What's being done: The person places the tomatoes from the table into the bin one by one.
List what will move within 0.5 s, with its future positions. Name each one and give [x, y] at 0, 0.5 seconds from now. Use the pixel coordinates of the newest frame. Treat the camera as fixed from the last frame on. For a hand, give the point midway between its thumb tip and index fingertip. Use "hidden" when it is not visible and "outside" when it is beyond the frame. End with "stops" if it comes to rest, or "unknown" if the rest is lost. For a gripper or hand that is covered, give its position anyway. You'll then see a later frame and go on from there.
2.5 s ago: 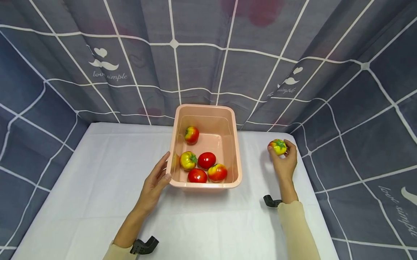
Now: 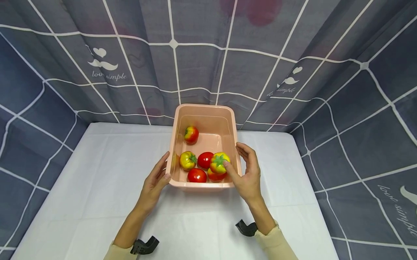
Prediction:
red and yellow tomato with green stem: [220, 163] [199, 166]

